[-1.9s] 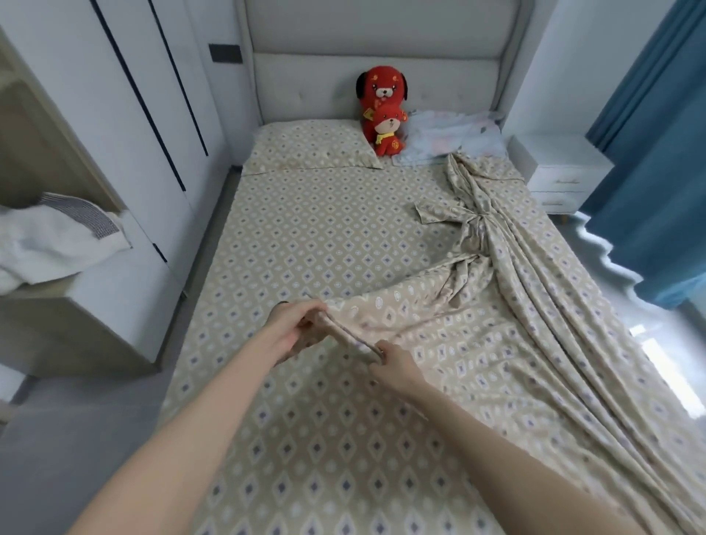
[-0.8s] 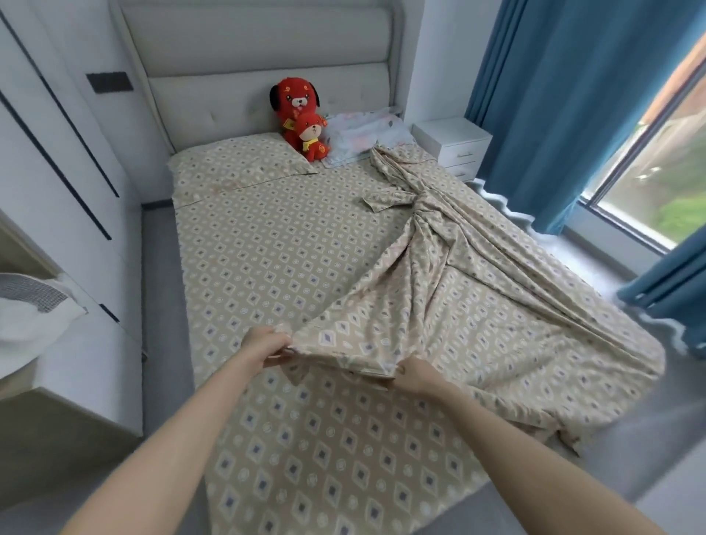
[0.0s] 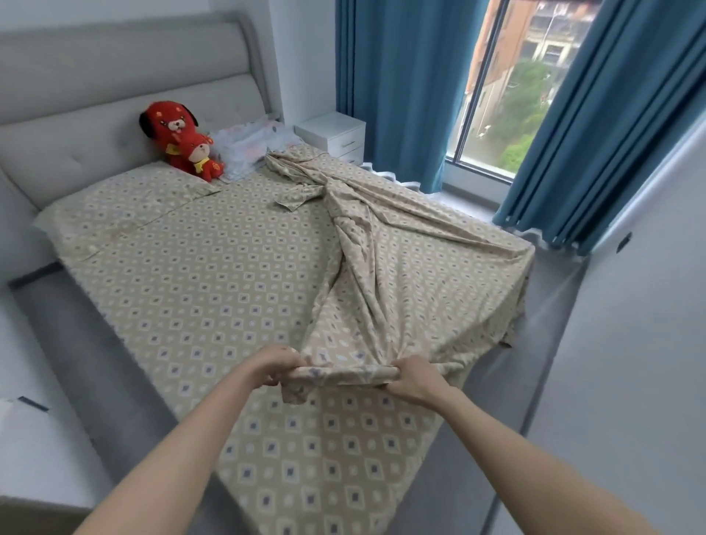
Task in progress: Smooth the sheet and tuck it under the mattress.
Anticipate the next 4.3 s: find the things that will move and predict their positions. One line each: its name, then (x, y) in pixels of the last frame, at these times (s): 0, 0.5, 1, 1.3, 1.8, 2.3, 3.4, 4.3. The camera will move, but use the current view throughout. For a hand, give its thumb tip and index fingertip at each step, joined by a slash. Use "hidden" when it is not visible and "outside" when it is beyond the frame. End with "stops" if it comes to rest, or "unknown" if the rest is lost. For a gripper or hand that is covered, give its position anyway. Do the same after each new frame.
beige diamond-patterned bed sheet: (403, 259) (383, 279) (375, 304) (379, 317) (393, 312) (388, 303) (321, 393) (319, 414)
left hand: (307, 365)/(302, 369) (315, 416)/(312, 415) (338, 451)/(333, 449) (320, 421)/(315, 435) (366, 371)/(382, 417) (340, 335)/(340, 334) (251, 509)/(255, 491) outside
right hand: (387, 383)/(397, 388) (411, 441)/(419, 438) (379, 508)/(384, 500) (410, 526)/(391, 491) (439, 506)/(446, 517) (440, 490)/(416, 470) outside outside

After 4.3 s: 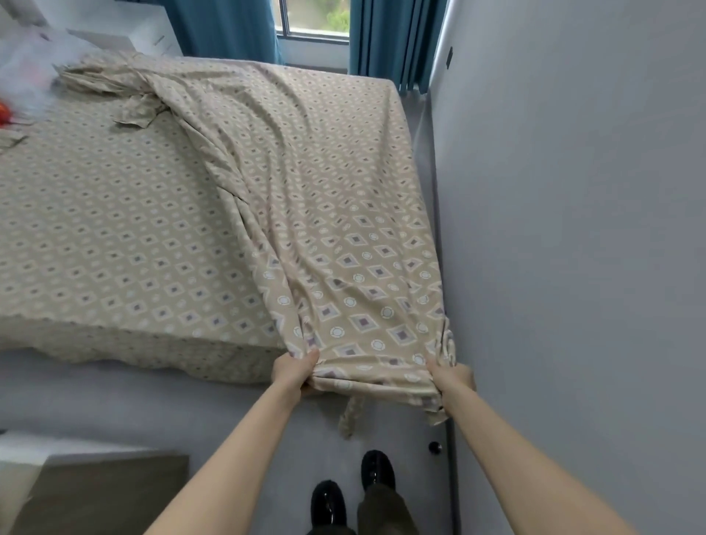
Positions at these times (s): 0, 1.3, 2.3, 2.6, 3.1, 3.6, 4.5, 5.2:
beige diamond-patterned bed sheet: (320, 193) (324, 302) (300, 177) (300, 177) (300, 177) (300, 177) (301, 164) (304, 176)
left hand: (323, 349)/(310, 357) (325, 397)/(313, 403) (229, 311)/(236, 300) (147, 263)/(157, 249) (145, 198)/(154, 194) (153, 193)/(164, 192) (178, 193)/(187, 191) (179, 201)/(187, 200)
right hand: (425, 355)/(440, 371) (382, 405)/(402, 407) (348, 308)/(342, 302) (296, 263)/(288, 258) (247, 223)/(242, 226) (231, 209)/(229, 211) (259, 187)/(260, 186) (236, 204)/(232, 207)

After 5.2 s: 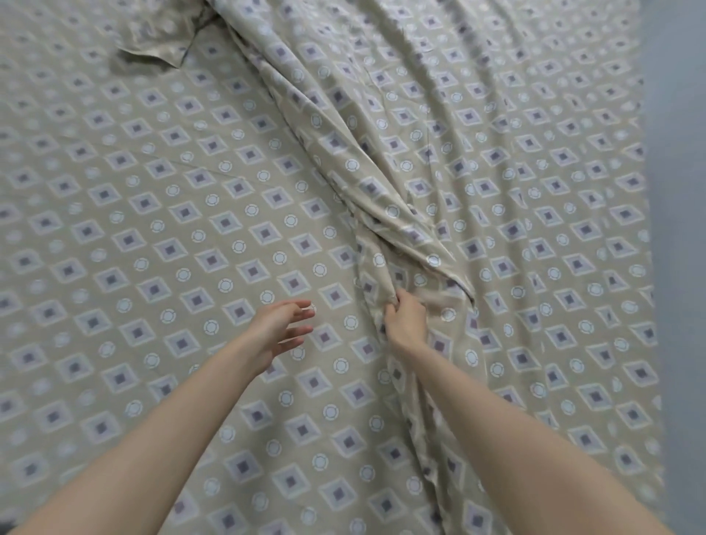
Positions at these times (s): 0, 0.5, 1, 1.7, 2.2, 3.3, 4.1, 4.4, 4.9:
beige diamond-patterned bed sheet: (463, 188) (453, 159) (437, 175) (402, 155) (425, 143) (419, 124) (464, 71) (445, 87) (425, 91)
left hand: (296, 314)/(311, 305) (290, 259)/(300, 258) (222, 191)/(249, 209) outside unknown
right hand: (396, 303)/(387, 305) (393, 311)/(396, 319) (387, 459)/(431, 516) outside outside unknown

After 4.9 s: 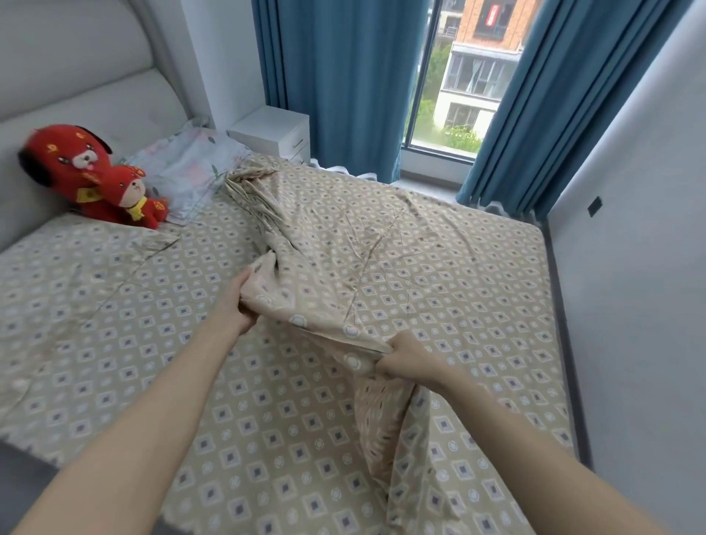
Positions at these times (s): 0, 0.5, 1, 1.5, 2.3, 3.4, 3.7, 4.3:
beige diamond-patterned bed sheet: (408, 281) (366, 289) (334, 292) (269, 264) (242, 260) (157, 230) (149, 231) (101, 225)
left hand: (261, 270)/(271, 270) (131, 301)/(112, 304) (150, 276)/(154, 281) (155, 272)/(149, 274) (56, 288)/(51, 297) (67, 209)/(86, 220) (49, 252)/(49, 235) (16, 214)/(30, 216)
right hand: (387, 372)/(394, 370) (318, 358)/(308, 362) (234, 335)/(220, 347) (174, 325)/(179, 319) (119, 338)/(159, 354) (88, 259)/(83, 262) (80, 274)/(73, 282) (52, 293)/(51, 301)

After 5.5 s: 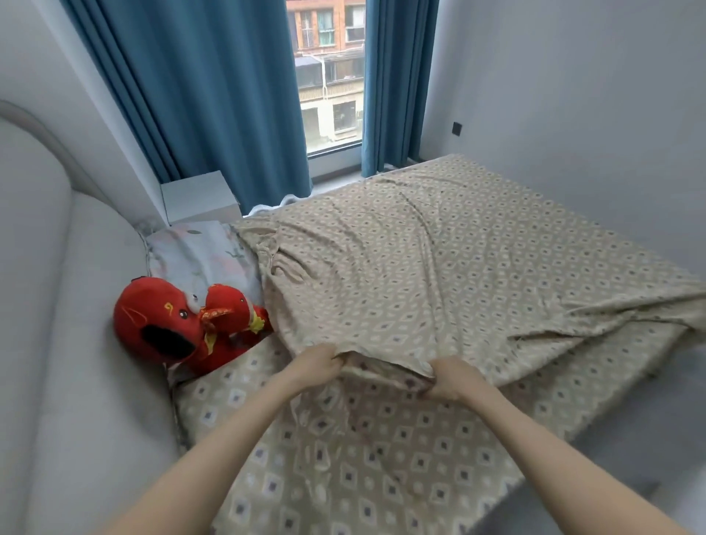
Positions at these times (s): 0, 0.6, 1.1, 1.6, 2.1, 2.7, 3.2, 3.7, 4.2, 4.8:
beige diamond-patterned bed sheet: (436, 270) (435, 281) (429, 288) (430, 297) (433, 311) (407, 353) (381, 389) (379, 400) (389, 370) (431, 320)
left hand: (344, 355)/(343, 367) (310, 409)/(314, 408) (332, 459)/(335, 462) (340, 503)/(333, 503) outside outside outside outside outside (474, 428)/(478, 430)
right hand: (417, 393)/(426, 378) (436, 419)/(419, 401) (468, 441)/(455, 435) (485, 483)/(469, 477) outside outside outside outside outside (544, 442)/(530, 439)

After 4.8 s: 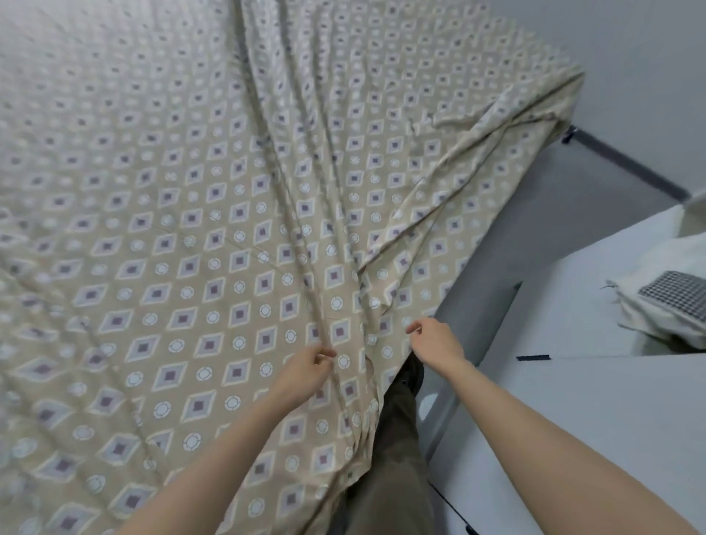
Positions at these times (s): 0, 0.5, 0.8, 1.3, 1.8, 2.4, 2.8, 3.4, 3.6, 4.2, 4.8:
beige diamond-patterned bed sheet: (248, 188) (248, 188) (290, 205) (286, 210) (309, 173) (340, 184) (348, 193) (338, 196) (338, 175) (309, 103) (309, 103)
left hand: (328, 356)/(336, 352) (387, 269)/(374, 264) (372, 268)/(361, 263) (399, 262)/(401, 263) (452, 253)/(455, 252) (506, 256)/(497, 254) (495, 266)/(488, 263) (484, 274)/(475, 265) (490, 253)/(480, 249) (520, 132)/(513, 133) (550, 9)/(538, 15)
right hand: (421, 331)/(406, 328) (436, 240)/(416, 238) (422, 212)/(400, 200) (407, 215)/(390, 212) (485, 216)/(482, 210) (539, 231)/(534, 228) (518, 229)/(509, 230) (505, 250)/(493, 236) (522, 233)/(511, 227) (593, 129)/(571, 132) (622, 58)/(600, 63)

